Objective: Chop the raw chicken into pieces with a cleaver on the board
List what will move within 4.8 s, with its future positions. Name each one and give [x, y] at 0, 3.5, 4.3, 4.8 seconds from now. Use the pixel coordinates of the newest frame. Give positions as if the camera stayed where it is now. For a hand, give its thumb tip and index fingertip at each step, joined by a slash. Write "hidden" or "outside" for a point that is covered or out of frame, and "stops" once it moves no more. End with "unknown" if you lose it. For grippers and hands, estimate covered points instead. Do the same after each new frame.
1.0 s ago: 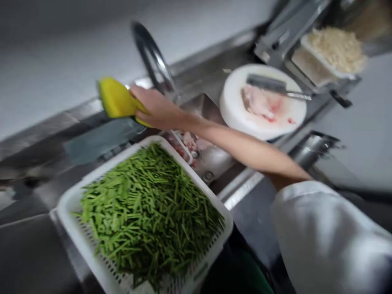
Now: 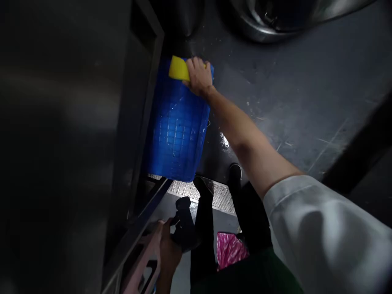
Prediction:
dark spray gun with blue hose grip: [185, 225] hidden [170, 231] [174, 227]
yellow scrub brush: [180, 69] [164, 167] [156, 161] [188, 149]
blue plastic crate lid: [179, 123] [192, 116] stops
right hand: [179, 74]/[186, 59] [172, 151]/[172, 151] [165, 156]/[161, 152] [200, 153]/[194, 145]

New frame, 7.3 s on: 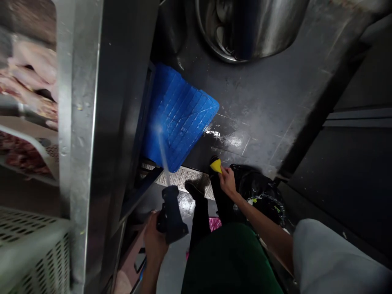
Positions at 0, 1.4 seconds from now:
dark spray gun with blue hose grip: [171, 215] [187, 260]
yellow scrub brush: [216, 167] [235, 192]
left hand: [167, 225]/[161, 213] [185, 276]/[185, 255]
right hand: [220, 174]/[219, 166] [237, 201]/[237, 190]

